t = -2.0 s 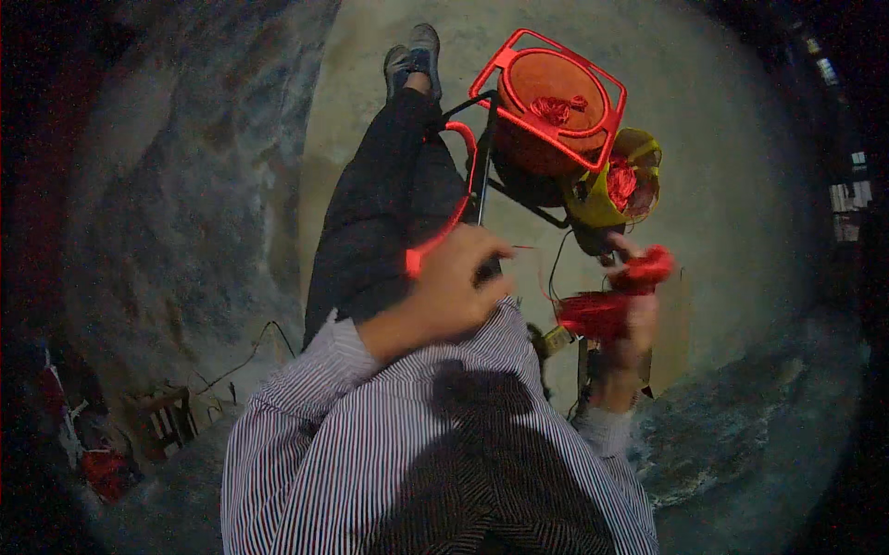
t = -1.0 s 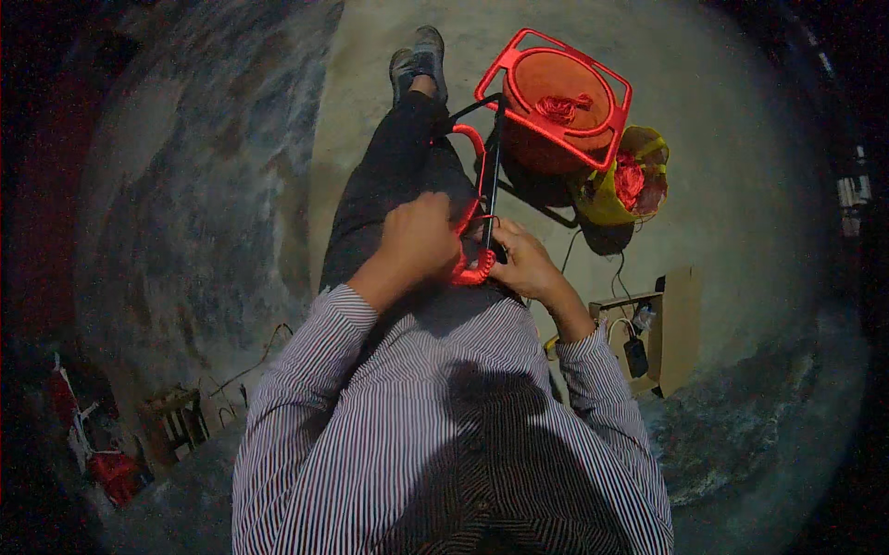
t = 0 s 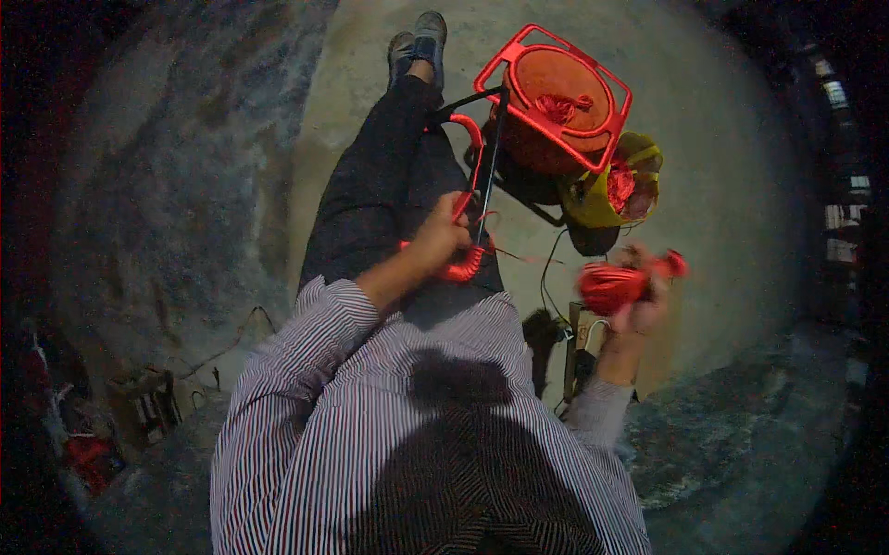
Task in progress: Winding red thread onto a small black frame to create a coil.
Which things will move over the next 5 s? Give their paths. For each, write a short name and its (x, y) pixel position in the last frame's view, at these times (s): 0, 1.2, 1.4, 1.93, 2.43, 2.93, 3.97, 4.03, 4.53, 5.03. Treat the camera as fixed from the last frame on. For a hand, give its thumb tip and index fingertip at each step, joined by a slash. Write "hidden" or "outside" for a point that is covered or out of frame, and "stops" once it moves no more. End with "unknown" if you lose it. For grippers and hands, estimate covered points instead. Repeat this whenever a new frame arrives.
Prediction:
red thread bundle: (628, 282) (577, 288) (481, 258) (628, 266) (561, 261) (568, 293) (402, 245) (392, 239) (490, 239) (653, 316)
black frame with red winding: (479, 187) (477, 189) (477, 187) (479, 186) (474, 191) (484, 186) (464, 206) (458, 200) (460, 202) (473, 207)
left hand: (463, 243)/(465, 199) (465, 194)/(459, 201) (459, 221)/(443, 227) (483, 204)/(480, 214) (460, 225)/(466, 220) (473, 226)/(487, 239) (408, 228)/(413, 220) (411, 245)/(413, 240) (435, 236)/(436, 212) (461, 265)/(461, 218)
right hand: (649, 269)/(636, 245) (564, 323)/(556, 272) (491, 268)/(489, 237) (660, 286)/(631, 229) (553, 257)/(549, 237) (553, 293)/(556, 289) (489, 249)/(480, 243) (469, 253)/(465, 246) (501, 251)/(508, 233) (683, 306)/(672, 286)

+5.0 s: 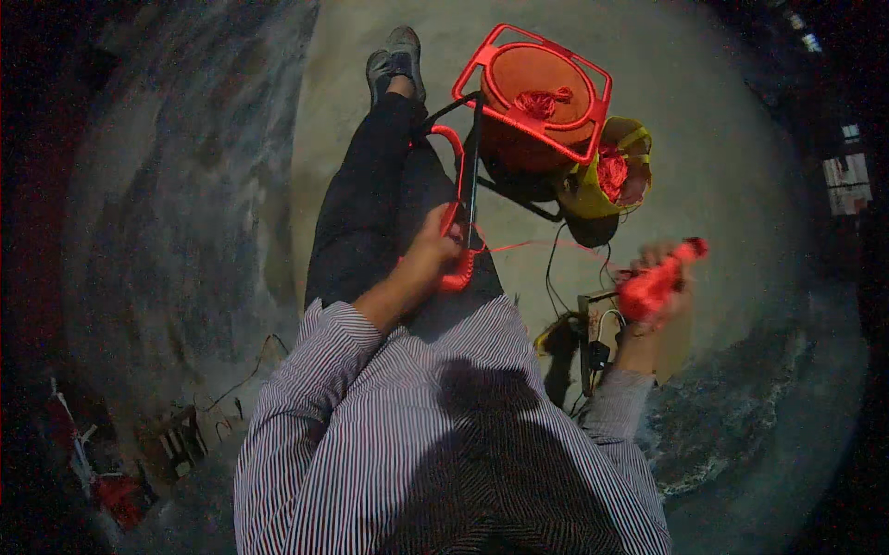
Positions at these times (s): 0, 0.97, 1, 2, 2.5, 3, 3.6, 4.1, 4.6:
red thread bundle: (657, 282) (545, 281) (522, 260) (717, 323) (519, 302) (385, 231) (464, 231) (496, 208) (608, 314)
left hand: (458, 251)/(455, 208) (463, 209)/(459, 203) (450, 198)/(445, 203) (457, 219)/(461, 228) (504, 284)/(505, 256) (409, 245)/(413, 232) (445, 247)/(446, 216) (440, 220)/(440, 189) (459, 246)/(457, 212)
right hand: (686, 267)/(671, 249) (549, 293)/(538, 261) (538, 281)/(529, 252) (751, 302)/(728, 300) (553, 272)/(516, 263) (483, 237)/(481, 223) (469, 248)/(467, 220) (526, 211)/(521, 201) (700, 323)/(668, 252)

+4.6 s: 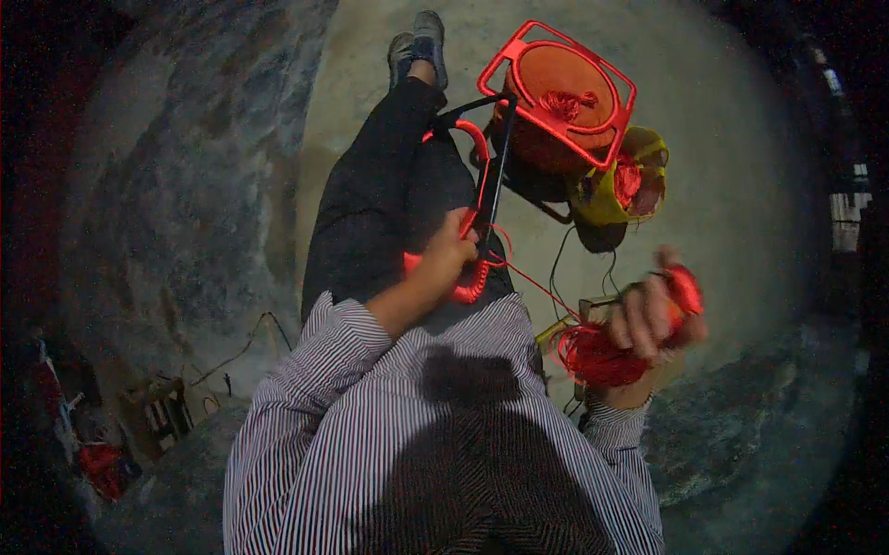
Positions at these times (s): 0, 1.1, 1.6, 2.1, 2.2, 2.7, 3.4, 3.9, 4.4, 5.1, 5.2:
red thread bundle: (625, 337) (581, 350) (476, 266) (513, 247) (592, 253) (632, 318) (501, 269) (520, 288) (412, 228) (604, 351) (616, 384)
left hand: (474, 249)/(473, 213) (489, 252)/(498, 206) (460, 242)/(458, 240) (466, 218)/(470, 224) (460, 223)/(461, 229) (471, 244)/(467, 246) (468, 297)/(467, 281) (518, 299)/(522, 258) (430, 248)/(458, 229) (475, 238)/(477, 208) (474, 235)/(477, 208)
right hand: (710, 353)/(690, 284) (585, 363)/(596, 322) (476, 269)/(476, 247) (531, 257)/(540, 225) (624, 256)/(620, 220) (645, 304)/(631, 299) (479, 254)/(483, 255) (536, 265)/(496, 264) (499, 246)/(497, 236) (641, 336)/(600, 296) (672, 347)/(625, 313)

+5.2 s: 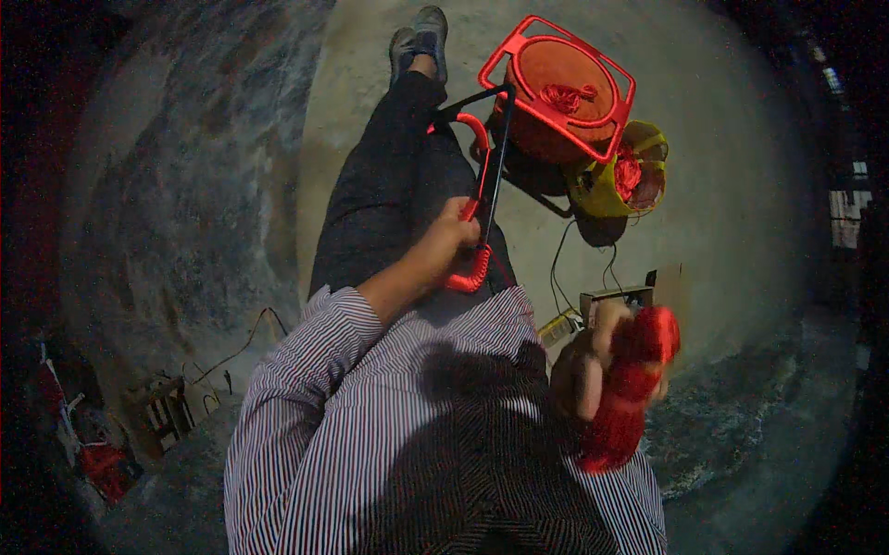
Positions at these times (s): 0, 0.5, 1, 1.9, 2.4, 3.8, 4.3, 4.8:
red thread bundle: (628, 388) (629, 335) (467, 238) (692, 334) (473, 256) (523, 264) (584, 297) (478, 246)
left hand: (476, 235)/(478, 207) (481, 212)/(481, 194) (442, 199)/(440, 200) (473, 217)/(476, 226) (488, 252)/(493, 220) (474, 245)/(479, 211) (490, 240)/(488, 194) (465, 224)/(451, 219)
right hand: (684, 350)/(636, 316) (637, 355)/(632, 320) (487, 245)/(488, 222) (724, 334)/(710, 305) (510, 271)/(492, 257) (505, 262)/(512, 234) (578, 312)/(579, 281) (476, 252)/(480, 228)

